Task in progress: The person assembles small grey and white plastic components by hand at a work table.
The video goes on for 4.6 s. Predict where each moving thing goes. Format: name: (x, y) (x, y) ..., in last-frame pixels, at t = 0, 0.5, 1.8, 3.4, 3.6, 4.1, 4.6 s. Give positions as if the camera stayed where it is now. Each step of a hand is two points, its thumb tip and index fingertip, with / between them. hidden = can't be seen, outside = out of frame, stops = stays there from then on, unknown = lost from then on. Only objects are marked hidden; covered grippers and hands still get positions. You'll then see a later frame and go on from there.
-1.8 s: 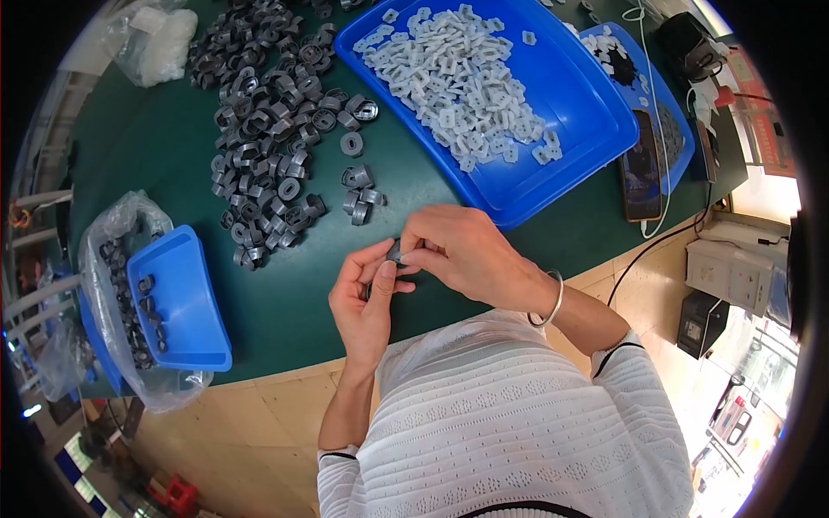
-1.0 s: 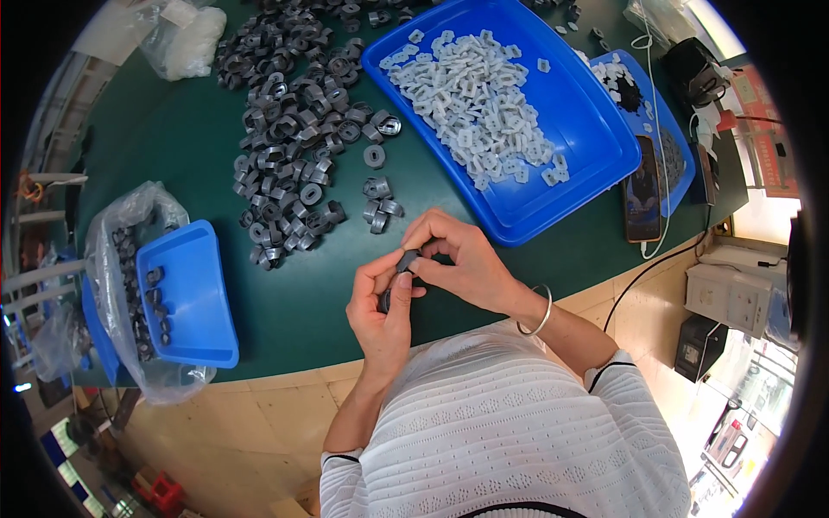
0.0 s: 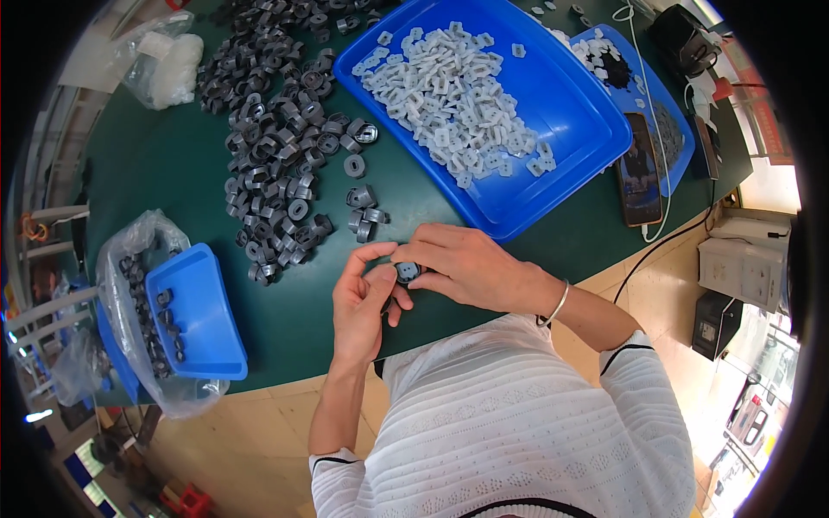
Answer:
dark grey plastic ring: (405, 272) (418, 292) (357, 289) (361, 282) (363, 282) (365, 281) (365, 289)
dark grey plastic ring: (386, 304) (377, 303) (351, 305) hidden hidden hidden hidden
dark grey plastic ring: (364, 232) (364, 232) (364, 232) (394, 251) (396, 250) (395, 253) (396, 257)
left hand: (387, 267)/(386, 247) (413, 291)/(408, 268) (349, 272)/(352, 279) (382, 259)/(382, 245) (386, 260)/(382, 243) (386, 264)/(381, 247) (388, 268)/(382, 250)
right hand: (421, 290)/(402, 263) (421, 305)/(406, 280) (536, 181)/(527, 163) (415, 253)/(415, 250) stops

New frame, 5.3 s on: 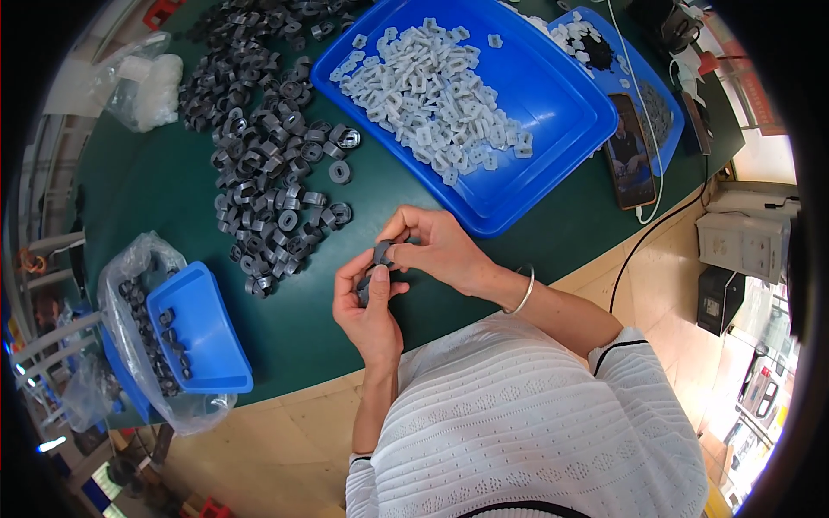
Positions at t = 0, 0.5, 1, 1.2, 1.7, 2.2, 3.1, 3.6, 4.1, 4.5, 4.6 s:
dark grey plastic ring: (363, 290) (363, 285) (370, 289) (376, 289) (382, 296) (373, 298) hidden hidden hidden hidden hidden
dark grey plastic ring: (383, 254) (394, 264) (401, 279) (404, 282) (405, 292) (405, 290) (384, 275) (386, 278) hidden hidden hidden
small white plastic insert: (393, 262) (395, 262) (402, 275) (405, 280) (405, 284) (406, 288) hidden hidden hidden hidden hidden
left hand: (381, 266)/(369, 252) (383, 263)/(373, 246) (401, 280)/(396, 258) (404, 289)/(403, 261) (402, 292)/(398, 264) (408, 295)/(404, 271) (364, 265)/(379, 284) (381, 270)/(389, 279) (182, 343)/(171, 335) (354, 182)/(343, 162) (351, 185)/(342, 169)
right hand: (386, 252)/(385, 247) (405, 277)/(386, 253) (413, 293)/(402, 271) (420, 298)/(400, 277) (420, 307)/(399, 285) (419, 306)/(396, 284) (398, 264)/(402, 261) (396, 281)/(394, 267) (501, 172)/(493, 160) (529, 153)/(524, 143) (522, 155)/(515, 144)

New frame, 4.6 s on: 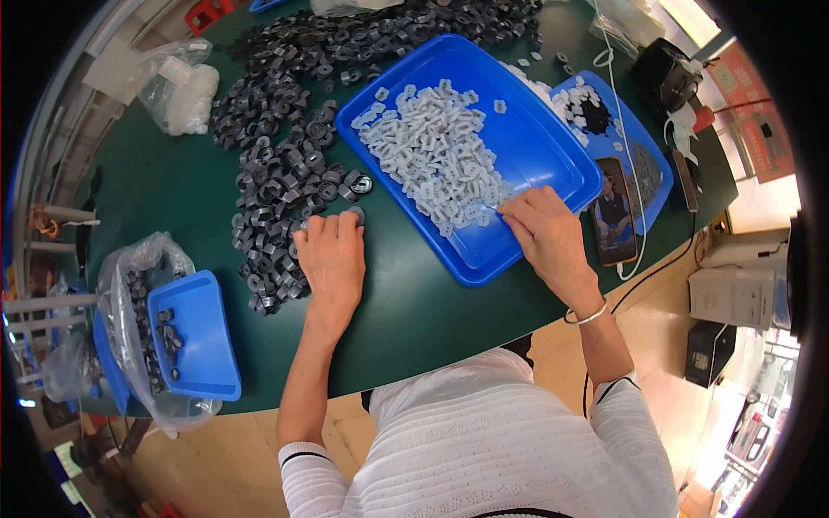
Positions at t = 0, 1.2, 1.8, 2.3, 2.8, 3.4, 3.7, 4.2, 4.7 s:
dark grey plastic ring: (356, 215) (397, 301) (390, 313) (392, 311) (394, 313) (399, 299) (400, 297) (402, 303) (396, 293)
small white plastic insert: hidden (398, 275) (397, 303) (411, 293) (405, 309) (401, 301) (401, 302) (404, 305) (398, 302)
left hand: (362, 231)/(356, 215) (407, 309)/(402, 290) (398, 315)/(398, 301) (390, 313)/(383, 294) (387, 306)/(377, 283) (390, 312)/(386, 289) (394, 310)/(390, 287) (394, 311)/(391, 295) (393, 308)/(382, 290)
right hand: (516, 221)/(511, 211) (412, 281)/(402, 275) (410, 303)/(406, 298) (417, 294)/(408, 284) (416, 306)/(410, 302) (415, 300)/(417, 293) (414, 300)/(414, 294) (417, 304)/(424, 287) (400, 291)/(399, 273)

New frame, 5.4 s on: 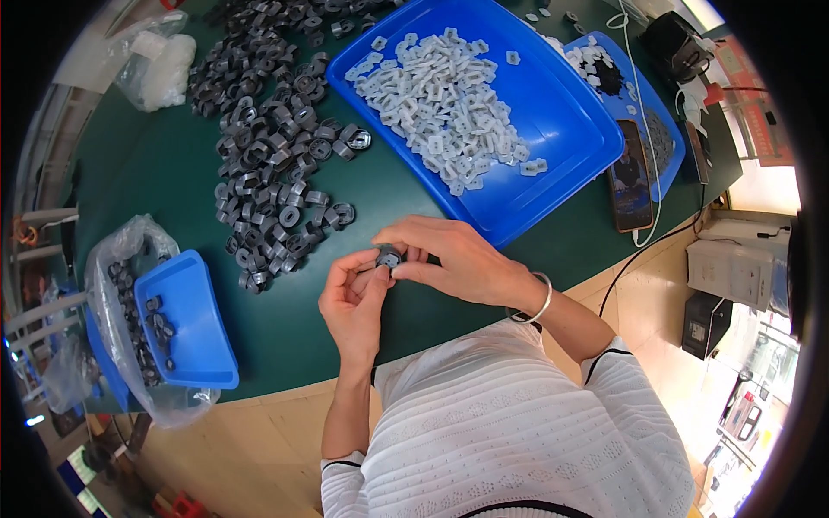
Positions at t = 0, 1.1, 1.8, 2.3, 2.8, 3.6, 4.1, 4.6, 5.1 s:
dark grey plastic ring: (389, 258) (408, 283) (387, 273) (399, 271) (313, 254) (323, 281) (366, 299) (386, 306) (390, 306)
dark grey plastic ring: (343, 214) (343, 214) (343, 214) (343, 214) (343, 214) (339, 254) (382, 270) (391, 270) (392, 269)
small white plastic insert: hidden hidden hidden hidden hidden (461, 213) (391, 273) stops
left hand: (383, 270)/(373, 251) (405, 280)/(402, 269) (389, 273)/(393, 266) (386, 270)/(394, 282) (342, 240)/(340, 223) (353, 260)/(332, 242) (398, 282)/(378, 262) (382, 280)/(381, 253) (387, 281)/(379, 257)
right hand: (400, 269)/(389, 249) (413, 297)/(411, 278) (405, 277)/(413, 272) (403, 280)/(403, 264) (552, 172)/(550, 153) (469, 230)/(459, 213) (399, 275)/(399, 271) (401, 269)/(412, 269) (395, 272)/(401, 264)

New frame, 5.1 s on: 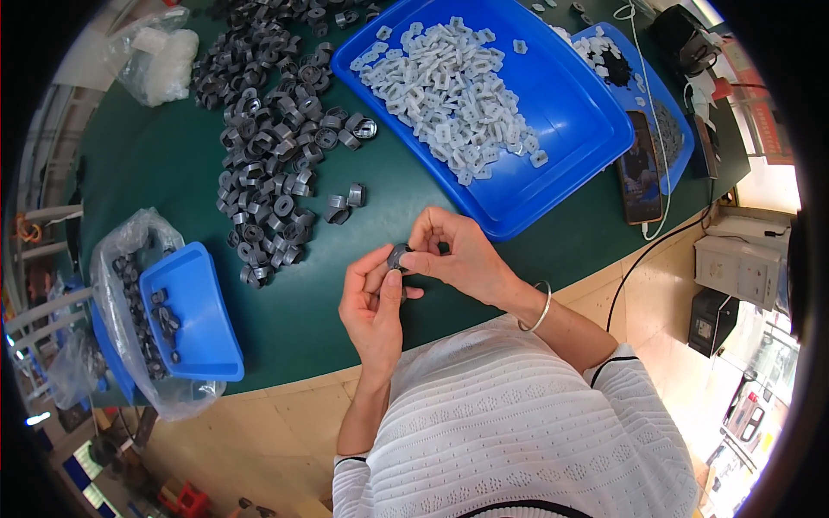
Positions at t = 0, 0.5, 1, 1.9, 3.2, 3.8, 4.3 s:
dark grey plastic ring: (398, 296) (401, 295) (405, 295) hidden (377, 284) (392, 297) hidden
dark grey plastic ring: (400, 258) (402, 262) (404, 257) (404, 263) (416, 280) (416, 261) (409, 251)
small white plastic insert: (403, 260) hidden hidden hidden (419, 279) hidden hidden
left hand: (395, 270)/(388, 246) (399, 275)/(389, 252) (395, 269)/(390, 244) (396, 272)/(390, 248) (410, 281)/(406, 243) (395, 255)/(403, 256) (372, 245)/(382, 262)
right hand: (404, 261)/(410, 253) (404, 264)/(403, 256) (402, 254)/(409, 250) (409, 261)/(408, 252) (424, 288)/(405, 271) (417, 254)/(429, 275) (405, 261)/(399, 248)

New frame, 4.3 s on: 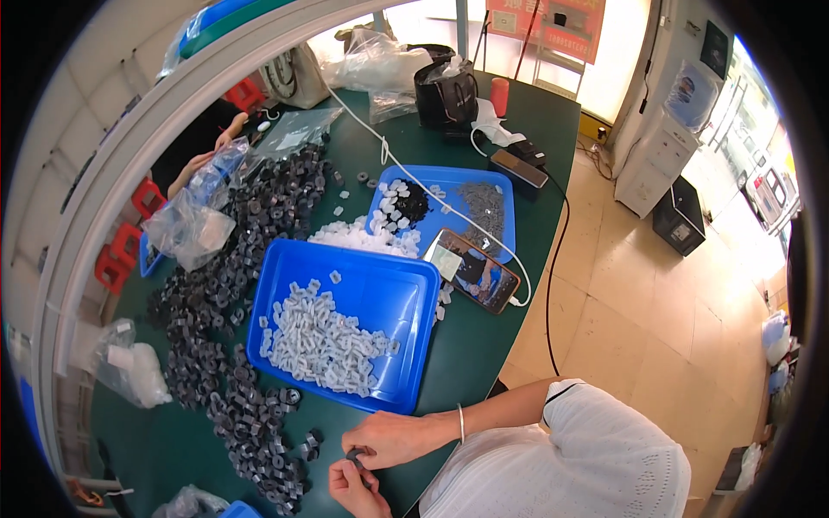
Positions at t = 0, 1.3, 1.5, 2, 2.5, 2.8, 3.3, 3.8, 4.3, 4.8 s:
dark grey plastic ring: hidden hidden hidden hidden hidden hidden (335, 471) (334, 484) (338, 487) (345, 487)
dark grey plastic ring: (355, 455) (365, 482) hidden hidden hidden hidden hidden hidden hidden hidden
dark grey plastic ring: (315, 438) (315, 438) (315, 438) (315, 438) (315, 438) (315, 438) (337, 450) (342, 461) stops
small white plastic insert: hidden hidden hidden hidden hidden hidden (351, 443) (354, 458) stops
left hand: (341, 460)/(354, 465) (353, 484)/(373, 480) (370, 485)/(376, 484) (383, 481)/(363, 472) (323, 488)/(329, 490) (319, 449)/(304, 444) (342, 455)/(335, 454) (339, 462)/(333, 456) (338, 467)/(339, 454) (345, 463)/(342, 452)
right hand: (364, 459)/(357, 453) (378, 482)/(365, 478) (380, 484)/(375, 475) (401, 494)/(383, 489) (404, 346)/(399, 340) (408, 346)/(400, 337) (360, 443)/(350, 442) (361, 453)/(356, 451) (358, 450)/(358, 446) (355, 454)/(354, 450)

